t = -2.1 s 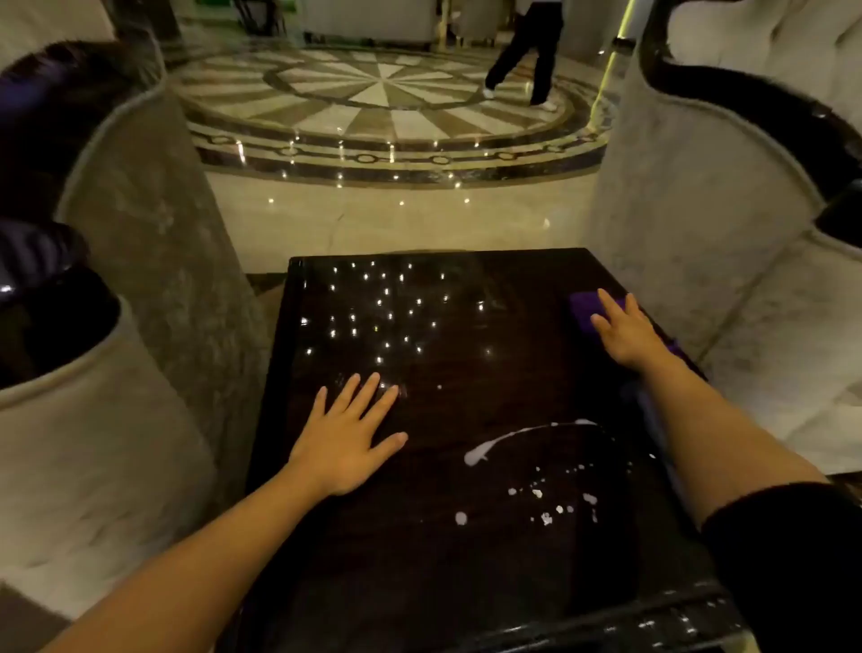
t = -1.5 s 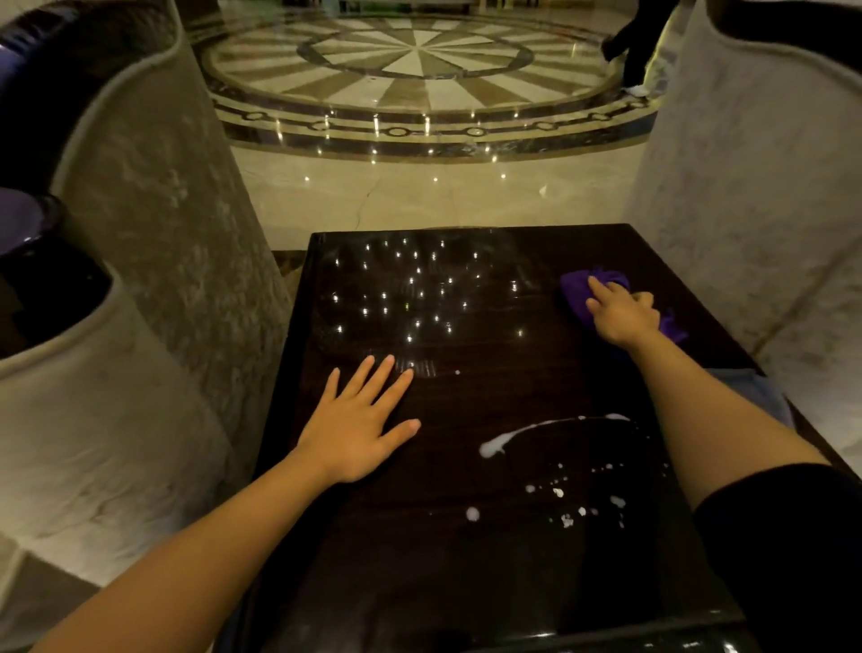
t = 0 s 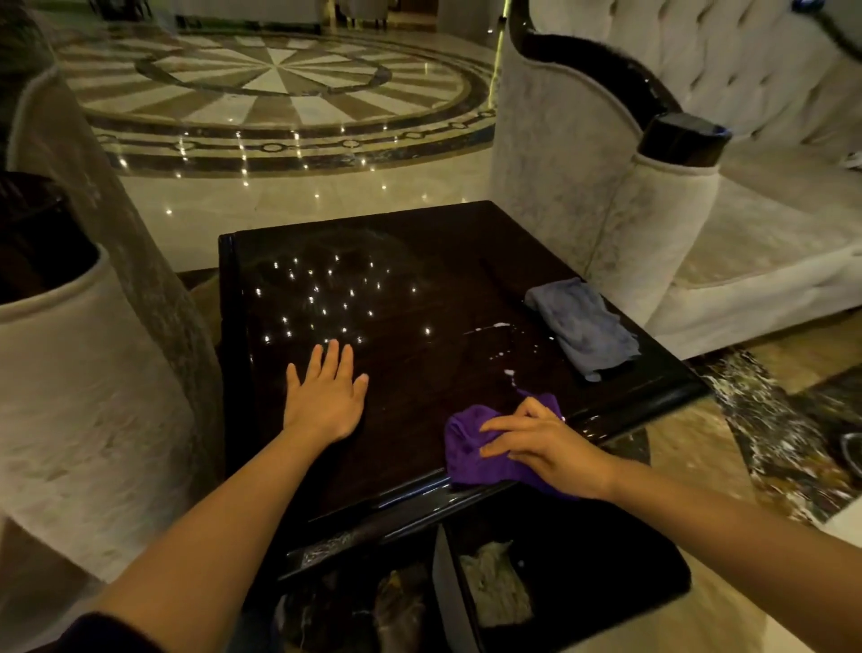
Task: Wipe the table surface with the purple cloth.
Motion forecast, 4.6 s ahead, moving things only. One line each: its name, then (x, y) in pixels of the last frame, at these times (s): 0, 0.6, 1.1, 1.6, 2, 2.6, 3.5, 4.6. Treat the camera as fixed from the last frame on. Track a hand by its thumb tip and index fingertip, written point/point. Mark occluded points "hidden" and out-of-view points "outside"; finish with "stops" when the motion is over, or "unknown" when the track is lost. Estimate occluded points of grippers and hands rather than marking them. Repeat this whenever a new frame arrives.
purple cloth: (493, 446) (528, 317) (512, 312) (501, 343) (513, 424) (569, 410) (555, 389) (607, 492)
right hand: (502, 451)/(476, 447) (529, 304)/(513, 289) (512, 298)/(501, 286) (498, 336)/(476, 326) (511, 418)/(481, 405) (569, 390)/(547, 375) (565, 373)/(558, 357) (610, 457)/(587, 450)

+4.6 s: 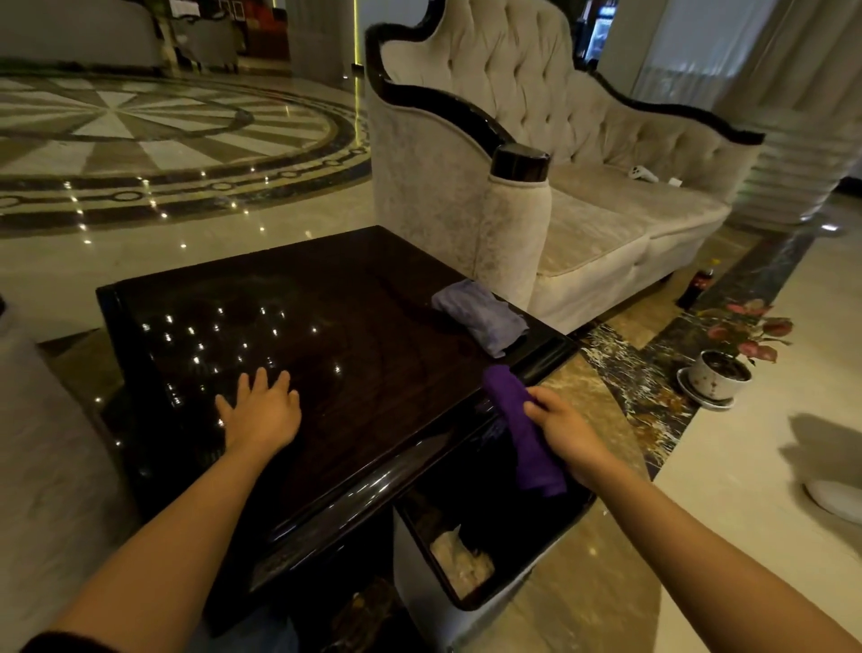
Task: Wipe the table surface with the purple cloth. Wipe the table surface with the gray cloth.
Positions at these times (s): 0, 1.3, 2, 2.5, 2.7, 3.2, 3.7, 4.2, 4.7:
purple cloth: (525, 434) (455, 297) (414, 264) (422, 264) stops
gray cloth: (481, 316) (481, 316) (481, 316) (481, 316) (473, 281) (378, 250) (354, 274) (376, 344) (469, 385)
left hand: (293, 390)/(280, 369) (363, 345)/(353, 319) (349, 351)/(341, 326) (348, 349)/(338, 326) (347, 348)/(337, 326) (292, 367)/(276, 339) (281, 398)/(265, 368) stops
right hand: (522, 406)/(504, 405) (450, 273)/(448, 266) (411, 259)/(410, 257) (443, 298)/(448, 275) (449, 314)/(458, 288) (371, 281)/(356, 260) (335, 304)/(326, 289) (351, 399)/(323, 388) (452, 429)/(434, 430)

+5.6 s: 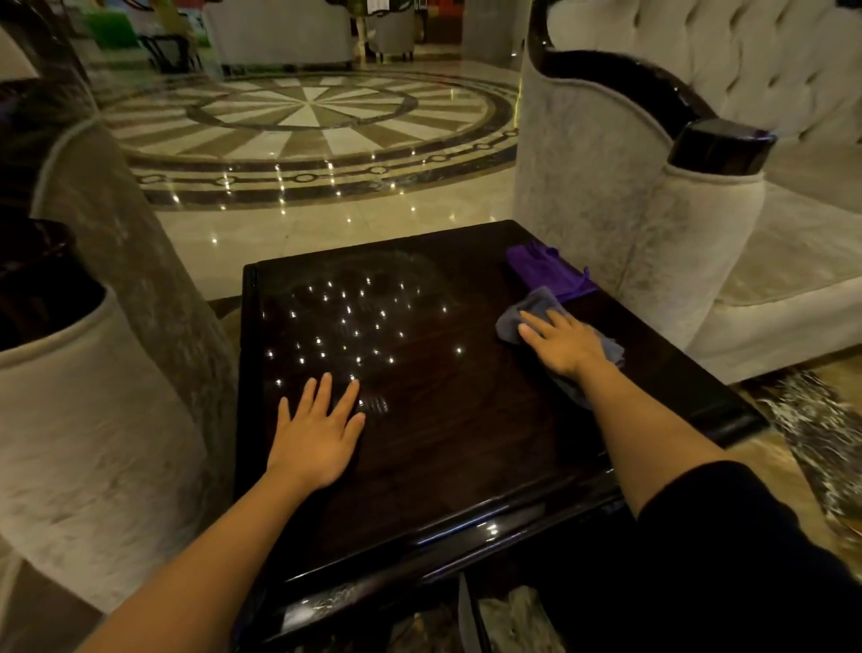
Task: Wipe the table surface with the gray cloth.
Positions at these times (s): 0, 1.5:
gray cloth: (559, 342) (609, 357)
right hand: (520, 329)/(521, 313) (578, 340)/(588, 320)

